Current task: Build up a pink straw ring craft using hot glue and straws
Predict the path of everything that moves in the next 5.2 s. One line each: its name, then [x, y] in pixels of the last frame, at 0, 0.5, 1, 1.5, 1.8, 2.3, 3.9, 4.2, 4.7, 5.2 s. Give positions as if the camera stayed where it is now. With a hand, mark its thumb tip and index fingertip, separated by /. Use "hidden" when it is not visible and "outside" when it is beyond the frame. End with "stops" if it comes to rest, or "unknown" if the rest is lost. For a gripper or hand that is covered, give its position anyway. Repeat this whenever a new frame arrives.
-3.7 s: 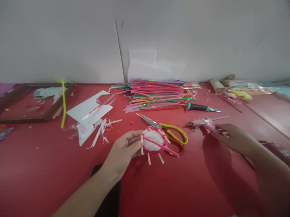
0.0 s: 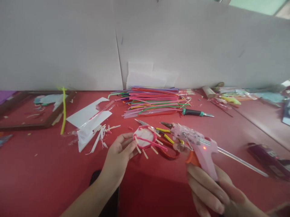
pink straw ring craft with wooden sticks: [145, 137] [145, 138] [146, 138] [148, 140] [147, 141] [148, 142] [137, 138] [135, 138] [150, 133] [145, 137]
pink hot glue gun: [198, 145] [197, 136] [180, 151] [170, 152] [168, 154] [168, 152] [207, 137] [203, 135] [207, 139] [207, 139]
left hand: [141, 139]/[135, 137] [140, 139]/[135, 138] [140, 140]/[136, 138] [144, 143]/[139, 140] [144, 142]/[139, 140] [145, 142]/[140, 140] [127, 138]/[124, 137] [125, 136]/[123, 135] [132, 137]/[132, 135] [142, 139]/[141, 134]
right hand: [249, 209]/[205, 199] [184, 145]/[174, 139] [178, 152]/[168, 142] [171, 153]/[168, 151] [172, 151]/[172, 157] [174, 152]/[178, 157] [212, 143]/[202, 137] [215, 139]/[204, 133] [175, 136]/[172, 131] [155, 142]/[150, 143]

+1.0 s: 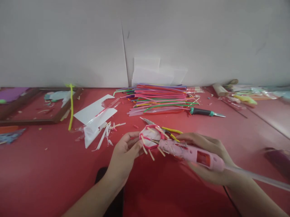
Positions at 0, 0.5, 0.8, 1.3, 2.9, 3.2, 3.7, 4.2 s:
pink straw ring craft with wooden sticks: [151, 137] [154, 139] [153, 140] [154, 141] [142, 137] [140, 136] [155, 132] [151, 136]
pink hot glue gun: [191, 154] [178, 154] [177, 156] [176, 153] [218, 138] [212, 136] [220, 141] [220, 141]
left hand: [145, 139]/[141, 137] [150, 142]/[144, 139] [150, 142]/[145, 139] [151, 141]/[145, 138] [133, 136]/[129, 135] [130, 134]/[128, 133] [137, 135]/[137, 133] [148, 138]/[146, 132]
right hand: [187, 154]/[177, 143] [179, 154]/[175, 152] [180, 153]/[180, 159] [182, 153]/[187, 160] [223, 145]/[211, 138] [226, 140]/[214, 134] [182, 136]/[179, 131] [161, 142]/[156, 143]

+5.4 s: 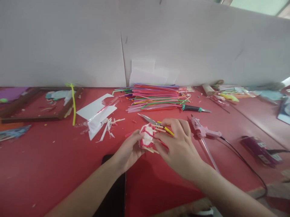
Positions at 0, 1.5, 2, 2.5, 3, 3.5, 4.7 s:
pink straw ring craft with wooden sticks: [148, 136] [151, 149] [151, 150] [151, 155] [150, 164] [147, 173] [149, 131]
left hand: [145, 133]/[149, 132] [144, 131]/[163, 149] [146, 131]/[164, 150] [149, 135]/[166, 160] [152, 141]/[158, 156] [153, 149]/[154, 156] [146, 136]/[145, 122]
right hand: [158, 138]/[156, 139] [160, 144]/[162, 142] [157, 142]/[162, 140] [164, 141]/[163, 143] [160, 144]/[159, 148] [159, 158]/[156, 156] [164, 137]/[161, 137]

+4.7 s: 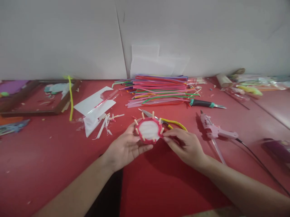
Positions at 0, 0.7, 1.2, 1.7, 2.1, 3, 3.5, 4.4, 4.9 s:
left hand: [144, 138]/[144, 119] [158, 150]/[157, 140] [158, 149]/[141, 116] [156, 147]/[142, 117] [154, 147]/[145, 122] [156, 149]/[145, 118] [154, 146]/[141, 121] [154, 142]/[149, 125] [155, 142]/[147, 120]
right hand: [166, 137]/[163, 138] [167, 145]/[167, 147] [164, 147]/[162, 148] [163, 148]/[161, 149] [163, 148]/[160, 149] [165, 149]/[163, 152] [164, 150]/[160, 152] [163, 150]/[159, 155] [164, 150]/[159, 154]

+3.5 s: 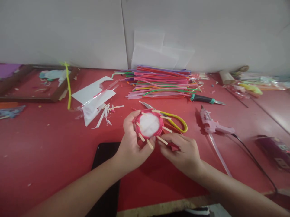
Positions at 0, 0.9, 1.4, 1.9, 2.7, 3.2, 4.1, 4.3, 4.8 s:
left hand: [153, 137]/[142, 111] [153, 133]/[150, 116] [155, 132]/[147, 111] [154, 131]/[143, 109] [157, 130]/[151, 113] [156, 133]/[151, 114] [156, 139]/[149, 111] [155, 136]/[148, 112] [155, 137]/[150, 113]
right hand: [163, 141]/[159, 142] [162, 141]/[159, 145] [163, 141]/[158, 144] [161, 141]/[158, 143] [164, 135]/[163, 137] [165, 134]/[169, 137] [168, 133]/[166, 134] [167, 133]/[168, 135] [171, 128]/[168, 135]

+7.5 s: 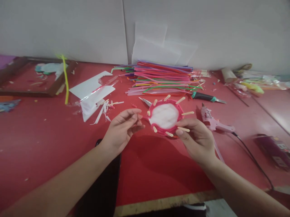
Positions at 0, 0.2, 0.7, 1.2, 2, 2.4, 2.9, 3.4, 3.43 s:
pink straw ring craft with wooden sticks: [165, 116] [166, 116] [174, 107] [189, 101] [150, 127] [149, 128] [153, 133] stops
left hand: [140, 116]/[139, 114] [134, 114]/[135, 108] [135, 110]/[132, 116] [123, 111]/[122, 122] [152, 135]/[151, 125] [148, 129]/[153, 129] [154, 136]/[163, 131] [155, 137]/[158, 138] [154, 137]/[158, 139]
right hand: [177, 128]/[176, 127] [178, 129]/[177, 128] [183, 118]/[183, 115] [202, 114]/[203, 109] [164, 125]/[161, 125] [161, 136]/[165, 125] [168, 139]/[159, 139] [162, 136]/[160, 141] [162, 136]/[160, 141]

